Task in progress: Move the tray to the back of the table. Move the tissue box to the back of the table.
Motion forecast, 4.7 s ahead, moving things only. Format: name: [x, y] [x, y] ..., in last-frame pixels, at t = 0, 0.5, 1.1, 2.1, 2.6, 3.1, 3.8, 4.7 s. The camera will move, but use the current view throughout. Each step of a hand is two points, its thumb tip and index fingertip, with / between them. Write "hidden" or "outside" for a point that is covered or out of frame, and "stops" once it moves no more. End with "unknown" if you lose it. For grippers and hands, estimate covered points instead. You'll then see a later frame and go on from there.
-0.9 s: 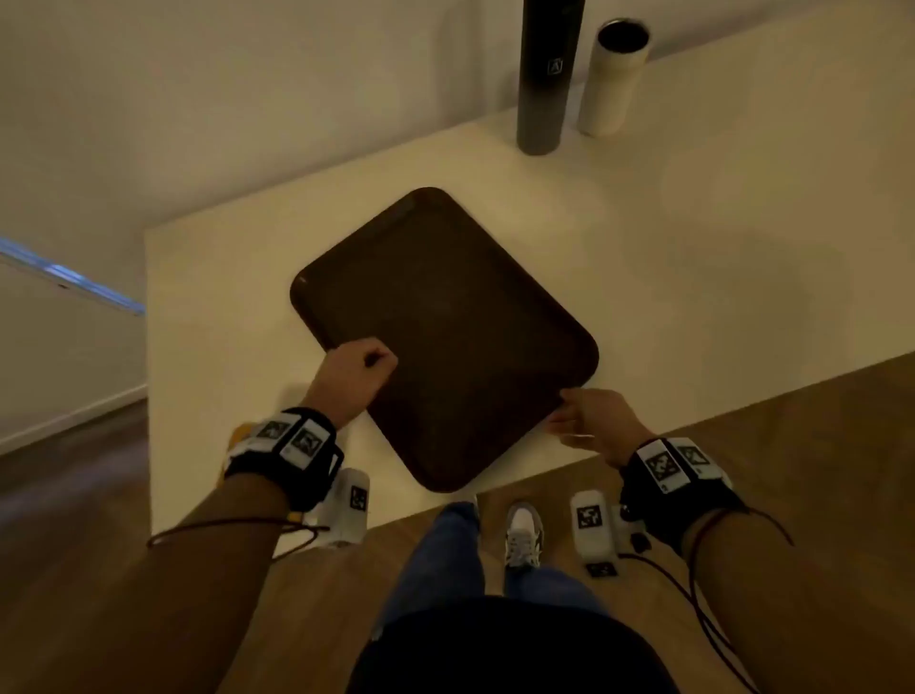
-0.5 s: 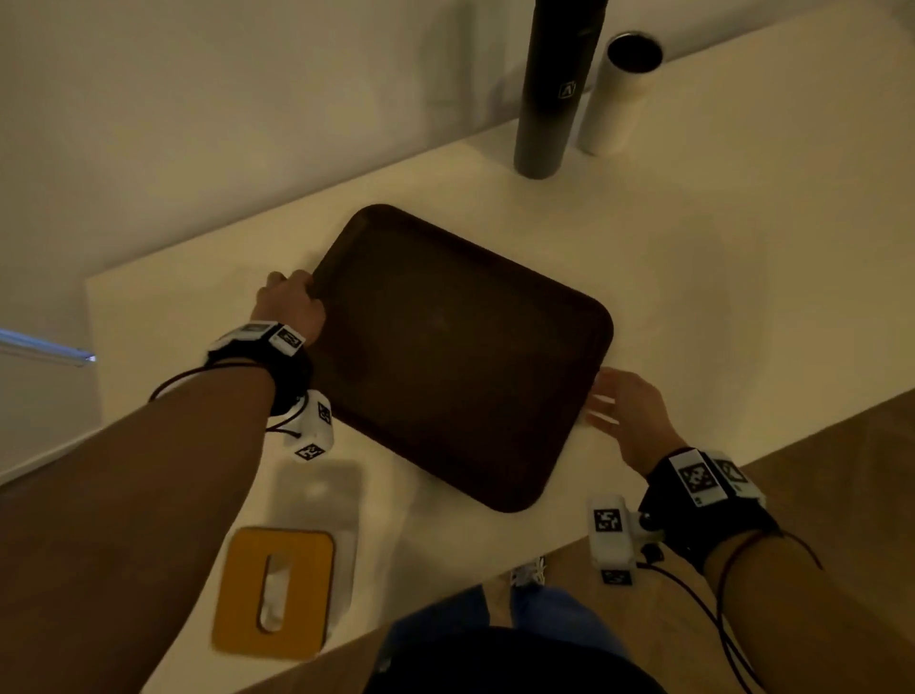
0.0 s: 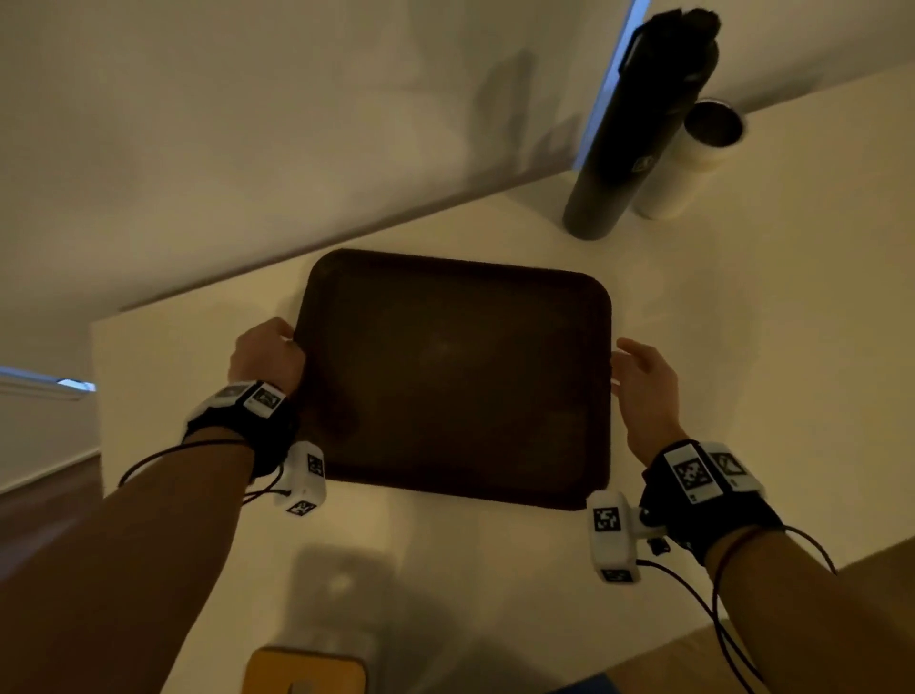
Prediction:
dark brown tray: [453, 378] [427, 329] [428, 316] [440, 308] stops
tissue box with orange wooden lid: [305, 677] [305, 677] [305, 677] [305, 677] [305, 677] outside [111, 479] [92, 344]
left hand: [286, 345]/[293, 335] [268, 362]/[271, 328] [270, 350]/[271, 320] [236, 470]/[250, 456] outside outside [44, 482]/[78, 484] [26, 341]/[59, 360]
right hand: [618, 354]/[616, 338] [560, 250]/[558, 238] [554, 230]/[550, 222] [475, 376]/[466, 366] [382, 651]/[373, 628] [340, 676]/[331, 642] [156, 438]/[161, 429] [131, 306]/[158, 298]

